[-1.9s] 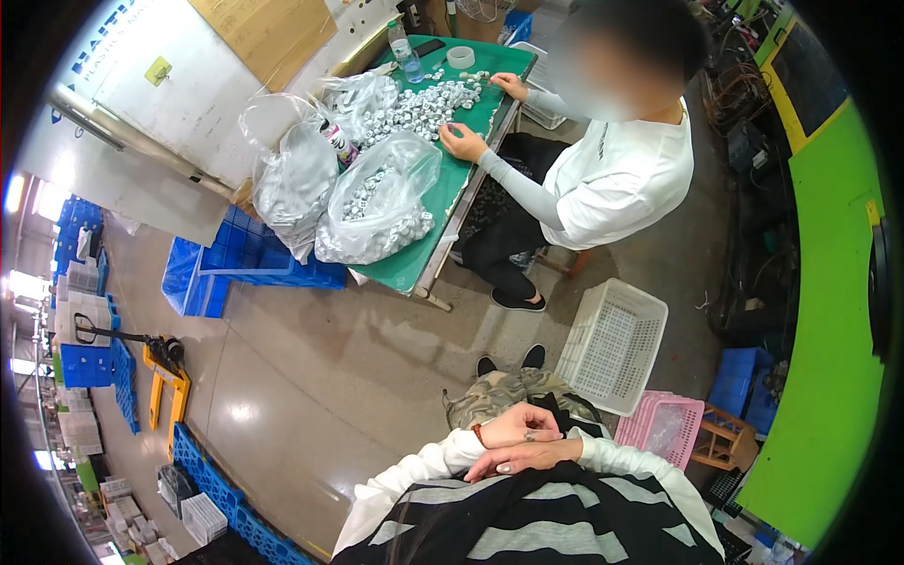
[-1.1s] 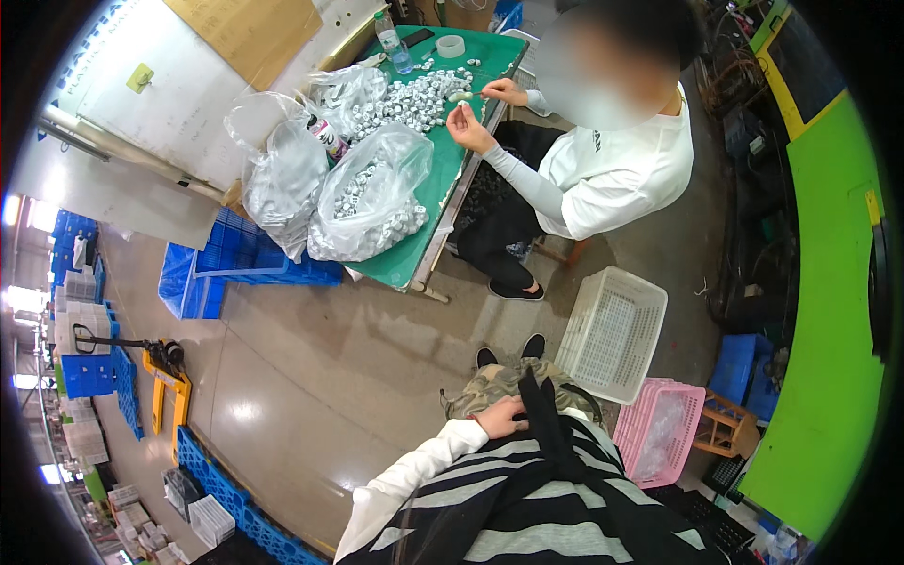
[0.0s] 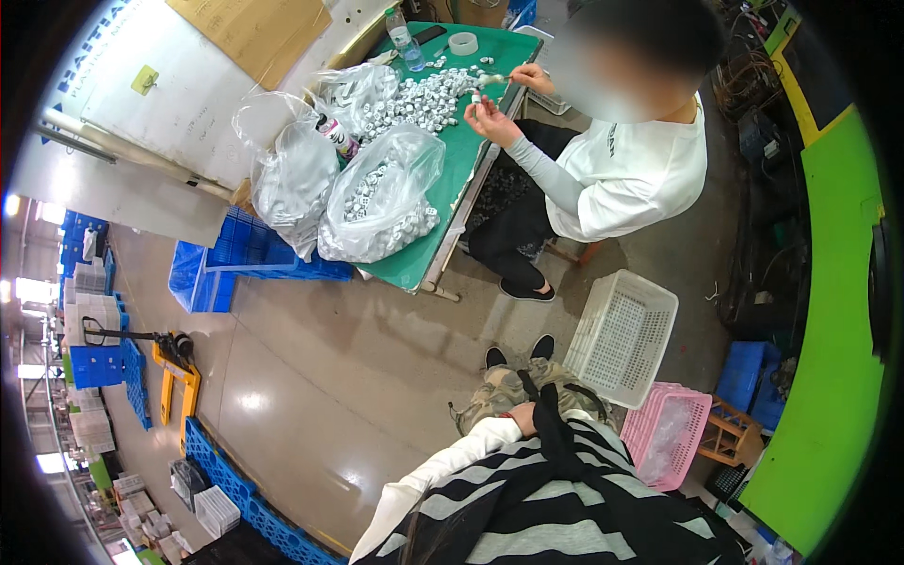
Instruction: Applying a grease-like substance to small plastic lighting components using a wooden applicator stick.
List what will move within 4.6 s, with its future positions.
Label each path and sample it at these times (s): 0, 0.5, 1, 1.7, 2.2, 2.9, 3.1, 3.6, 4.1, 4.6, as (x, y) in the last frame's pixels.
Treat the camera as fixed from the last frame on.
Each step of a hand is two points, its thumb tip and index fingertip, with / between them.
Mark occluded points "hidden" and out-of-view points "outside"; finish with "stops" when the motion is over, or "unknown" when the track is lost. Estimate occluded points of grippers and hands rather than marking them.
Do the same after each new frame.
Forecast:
left hand: (548, 425)/(547, 420) (545, 430)/(541, 424) (502, 418)/(501, 417) (506, 354)/(503, 344) (475, 293)/(477, 287) (503, 297)/(505, 293) (503, 298)/(505, 295) (504, 300)/(506, 295) (504, 297)/(505, 292) (502, 292)/(504, 288)
right hand: (612, 481)/(615, 475) (609, 502)/(613, 497) (624, 465)/(631, 467) (599, 316)/(601, 305) (590, 253)/(589, 245) (576, 293)/(574, 282) (575, 298)/(572, 286) unknown

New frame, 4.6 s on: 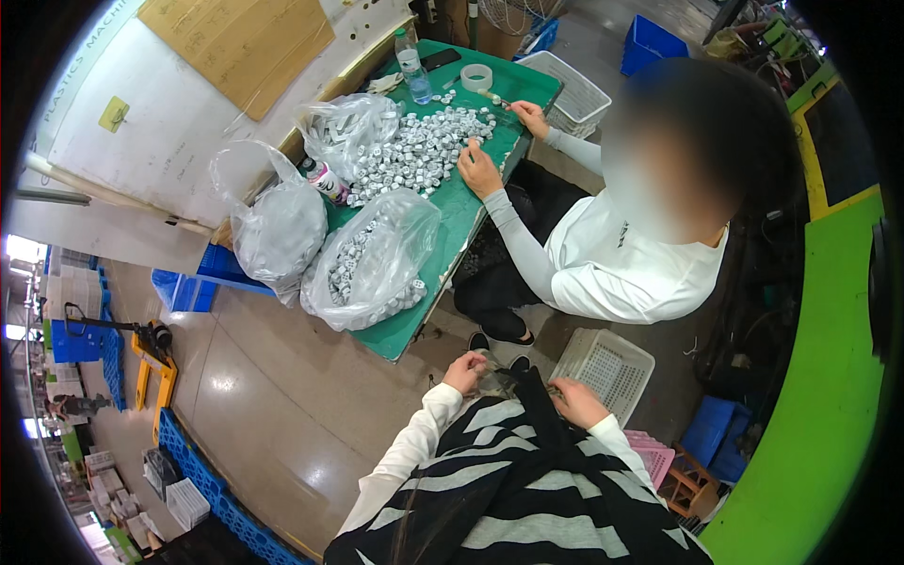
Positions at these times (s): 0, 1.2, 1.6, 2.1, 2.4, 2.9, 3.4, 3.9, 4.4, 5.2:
left hand: (481, 367)/(484, 361) (459, 334)/(461, 329) (467, 328)/(468, 323) (458, 339)/(468, 322) (458, 341)/(468, 324) (463, 343)/(473, 327) (464, 345)/(471, 331) (458, 336)/(464, 322) (368, 182)/(340, 165) (444, 342)/(448, 319)
right hand: (552, 399)/(553, 386) (556, 364)/(554, 345) (552, 377)/(553, 361) (549, 381)/(551, 364) (546, 384)/(545, 367) (548, 389)/(547, 374) (541, 392)/(539, 376) (542, 393)/(538, 377) (541, 394)/(540, 379) (544, 398)/(544, 383)

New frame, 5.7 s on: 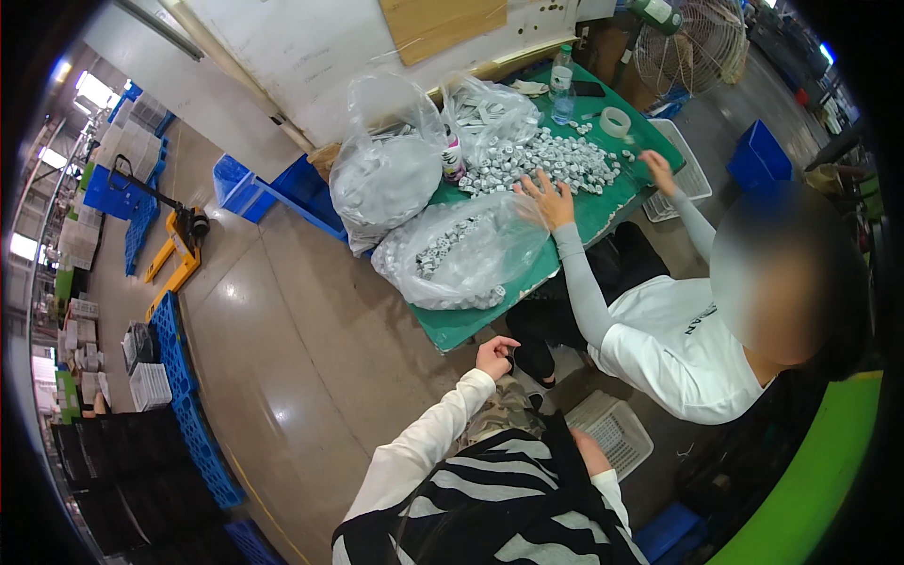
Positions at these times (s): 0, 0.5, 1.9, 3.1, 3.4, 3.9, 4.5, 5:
left hand: (508, 365)/(517, 345) (506, 366)/(517, 346) (523, 319)/(524, 272) unknown
right hand: (563, 444)/(567, 429) (561, 442)/(564, 426) (559, 450)/(566, 434) (572, 399)/(576, 382) (570, 373)/(574, 355) (538, 418)/(540, 403) (540, 416)/(544, 401) (559, 429)/(562, 418)

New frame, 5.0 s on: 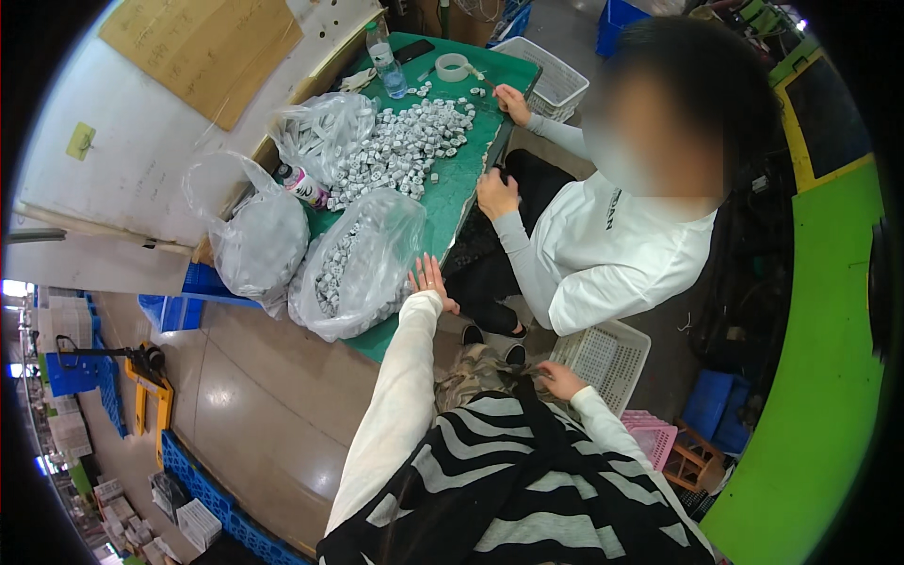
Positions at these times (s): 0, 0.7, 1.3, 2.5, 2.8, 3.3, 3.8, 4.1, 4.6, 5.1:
wooden applicator stick with swab tip: (483, 79) (483, 79) (483, 79) (483, 79) (483, 79) (483, 79) (483, 79) (422, 219) (458, 260) (546, 331)
right hand: (539, 378)/(538, 366) (575, 396)/(574, 396) (574, 395)/(574, 395) (575, 394)/(574, 396) (576, 394)/(575, 397) (575, 394)/(575, 396) (574, 398)/(572, 401) (571, 390)/(569, 391) (555, 348)/(544, 329) (566, 371)/(557, 367)

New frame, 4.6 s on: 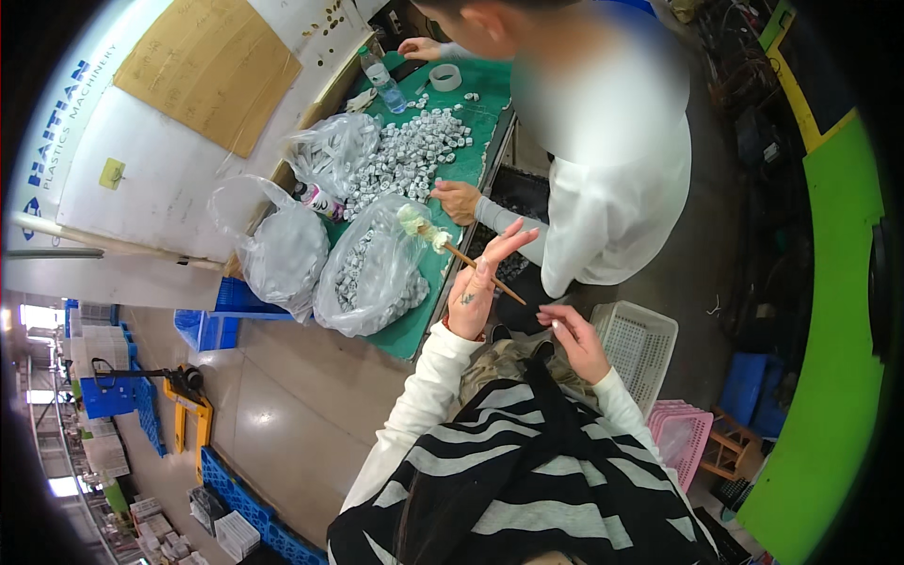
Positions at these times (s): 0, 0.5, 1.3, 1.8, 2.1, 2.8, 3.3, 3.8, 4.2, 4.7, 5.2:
wooden applicator stick with swab tip: (452, 249) (584, 321) (546, 266) (580, 269) (559, 187) (475, 63) (434, 86) (457, 121) (492, 117) (479, 123) (472, 128)
small white plastic component: hidden hidden hidden hidden hidden (464, 121) (459, 114) (474, 164) stops
left hand: (484, 261)/(525, 234) (575, 351)/(575, 303) (504, 322)/(480, 282) (462, 247)/(460, 206) (472, 251)/(463, 205) (554, 223)/(544, 214) (549, 236)/(544, 234) (533, 222)/(532, 221) (491, 188)/(484, 184) (479, 170)/(468, 170) (482, 175)/(470, 172)
right hand: (556, 326)/(544, 309) (567, 348)/(559, 344) (580, 326)/(580, 332) (599, 336)/(593, 343) (596, 260)/(595, 271) (516, 88)/(515, 90) (465, 119)/(458, 106) (480, 169)/(478, 158) (511, 141)/(516, 144) (512, 145)/(511, 147) (507, 143)/(501, 141)

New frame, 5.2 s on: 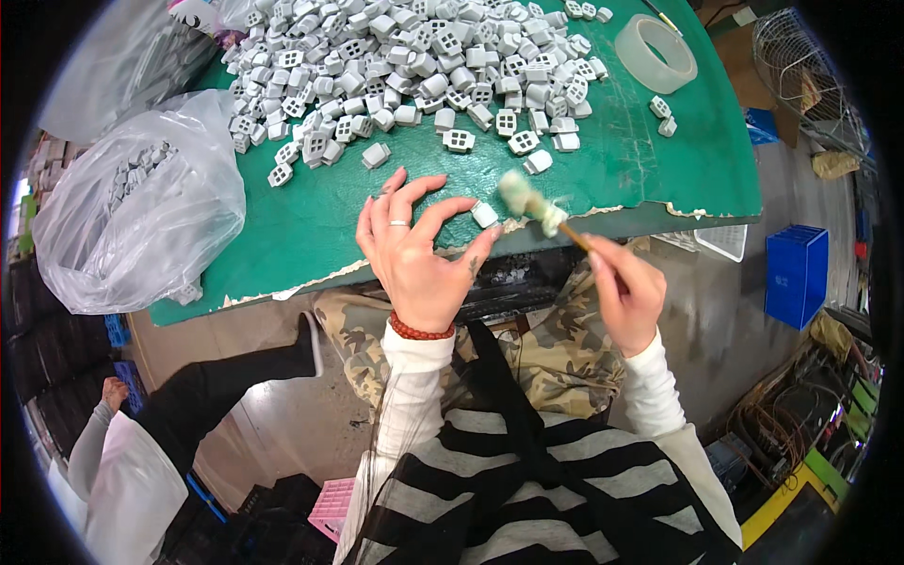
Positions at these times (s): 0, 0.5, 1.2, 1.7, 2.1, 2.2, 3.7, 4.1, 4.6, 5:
wooden applicator stick with swab tip: (554, 220) (527, 237) (528, 239) (527, 241) (601, 190) (623, 194) (590, 211) (626, 213) (611, 224) (586, 223)
small white plastic component: (484, 213) hidden hidden (485, 213) (502, 252) (515, 306) hidden hidden hidden hidden
small white plastic component: (537, 162) (537, 162) (537, 162) (537, 162) (537, 162) (537, 162) (533, 207) hidden hidden hidden
small white plastic component: (458, 140) (458, 140) (458, 140) (458, 140) (458, 140) (458, 140) (458, 140) (458, 140) (509, 204) (482, 210)
left hand: (482, 231)/(467, 206) (483, 230)/(465, 205) (482, 236)/(473, 205) (488, 230)/(473, 205) (495, 266)/(488, 238) (502, 315)/(510, 295) (543, 219)/(491, 198) (508, 252)/(509, 237) (511, 212)/(504, 184) (474, 218)/(466, 191)
right hand: (593, 253)/(592, 236) (578, 261)/(576, 244) (581, 265)/(576, 251) (583, 258)/(576, 248) (633, 232)/(624, 221) (651, 238)/(643, 227) (627, 247)/(625, 235) (651, 253)/(648, 242) (638, 262)/(634, 251) (616, 261)/(612, 247)

